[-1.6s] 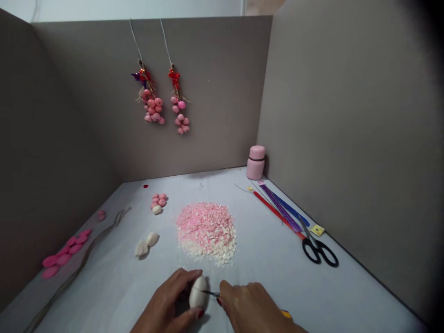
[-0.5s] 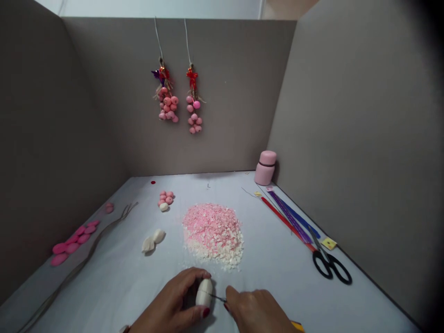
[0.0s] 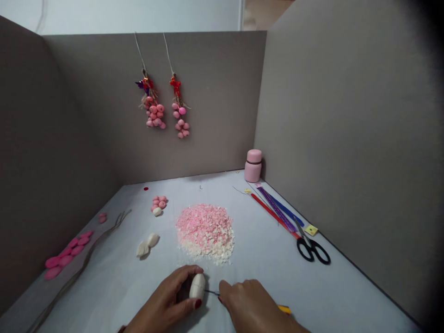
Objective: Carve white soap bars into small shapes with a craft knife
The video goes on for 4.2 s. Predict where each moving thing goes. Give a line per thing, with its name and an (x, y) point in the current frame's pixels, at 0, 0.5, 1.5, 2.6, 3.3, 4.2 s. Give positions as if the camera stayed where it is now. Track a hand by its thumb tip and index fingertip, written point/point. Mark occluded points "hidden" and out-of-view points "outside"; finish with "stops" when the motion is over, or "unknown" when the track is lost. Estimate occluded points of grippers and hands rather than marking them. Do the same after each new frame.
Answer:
right hand: (235, 310)/(226, 303) (224, 293)/(222, 297) (227, 296)/(218, 297) (226, 298)/(222, 300) (228, 300)/(222, 299) (233, 294)/(226, 298)

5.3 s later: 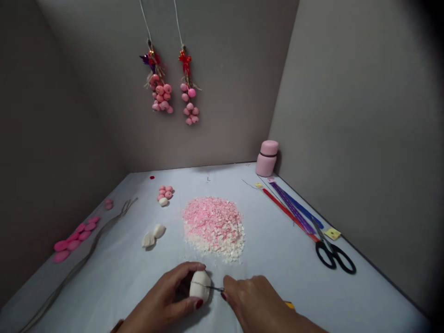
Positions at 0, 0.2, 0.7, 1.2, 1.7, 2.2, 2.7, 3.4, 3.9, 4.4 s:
yellow-handled craft knife: (221, 290) (221, 290) (222, 294) (220, 292) (227, 287) (226, 276) (224, 290) (226, 288) (222, 289) (219, 288)
left hand: (202, 301)/(207, 270) (203, 300)/(206, 271) (204, 304)/(211, 279) (205, 304)/(211, 276) (213, 309)/(201, 289) (203, 304)/(205, 280) (211, 310)/(219, 274) (215, 312)/(216, 275) (216, 310)/(217, 277) (215, 310)/(217, 280)
right hand: (228, 296)/(230, 300) (231, 297)/(230, 300) (242, 313)/(231, 304) (244, 311)/(230, 302) (249, 300)/(237, 297) (233, 280)/(234, 292) (233, 295)/(234, 303) (233, 293)/(234, 300) (233, 295)/(229, 297) (231, 298)/(224, 296)

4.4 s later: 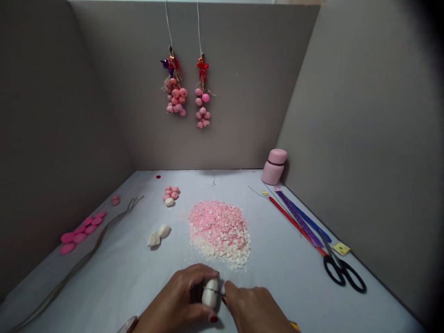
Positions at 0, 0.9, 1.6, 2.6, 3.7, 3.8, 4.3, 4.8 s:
yellow-handled craft knife: (223, 295) (228, 302) (230, 303) (226, 301) (225, 301) (225, 302) (229, 300) (232, 283)
left hand: (221, 317)/(223, 286) (215, 321)/(220, 286) (217, 320)/(221, 285) (217, 315)/(219, 284) (218, 312)/(221, 284) (216, 311)/(220, 283) (214, 308)/(212, 276) (220, 299)/(210, 282)
right hand: (235, 307)/(228, 304) (235, 308)/(236, 313) (239, 307)/(237, 312) (249, 328)/(236, 313) (249, 324)/(234, 314) (252, 326)/(235, 316) (247, 326)/(238, 312) (239, 289)/(239, 297)

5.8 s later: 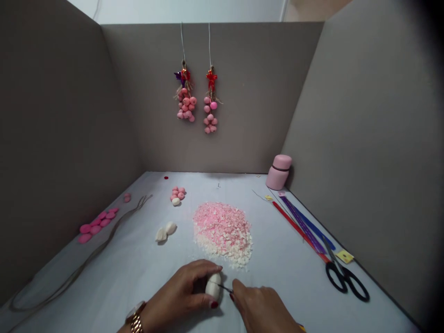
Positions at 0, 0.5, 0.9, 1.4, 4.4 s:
yellow-handled craft knife: (230, 291) (228, 292) (230, 293) (229, 292) (239, 285)
left hand: (221, 307)/(227, 273) (219, 299)/(223, 274) (216, 298)/(223, 274) (216, 292)/(221, 271) (224, 299)/(223, 269)
right hand: (241, 298)/(236, 301) (246, 309)/(236, 302) (252, 314)/(238, 309) (246, 307)/(238, 305) (242, 293)/(240, 301)

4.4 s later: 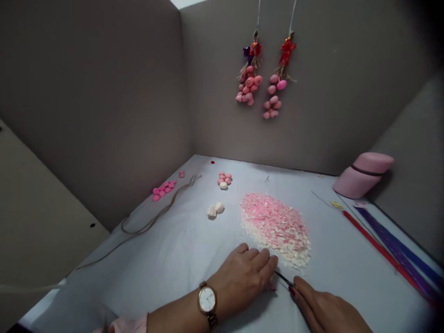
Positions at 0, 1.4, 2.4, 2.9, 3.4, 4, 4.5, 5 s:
yellow-handled craft knife: (289, 283) (289, 284) (280, 283) (282, 284) (288, 283) (278, 284) stops
left hand: (278, 289)/(278, 261) (278, 285)/(278, 262) (268, 281)/(278, 257) (275, 288)/(275, 258) (276, 295)/(271, 261) (274, 292)/(271, 263) (275, 295)/(279, 263) (278, 291)/(279, 264)
right hand: (294, 292)/(289, 299) (294, 291)/(288, 296) (291, 294)/(288, 297) (294, 296)/(289, 299) (294, 288)/(291, 297) (286, 291)/(287, 296) (290, 297)/(285, 297) (302, 313)/(285, 299)

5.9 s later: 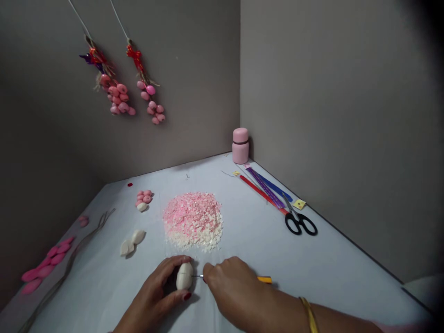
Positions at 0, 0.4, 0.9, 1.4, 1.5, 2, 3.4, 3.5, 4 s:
right hand: (222, 286)/(211, 286) (220, 285)/(210, 289) (222, 284)/(215, 283) (212, 280)/(210, 281) (213, 280)/(211, 281) (223, 293)/(209, 282) (219, 292)/(210, 289) (219, 290)/(211, 287) (218, 277)/(216, 278)

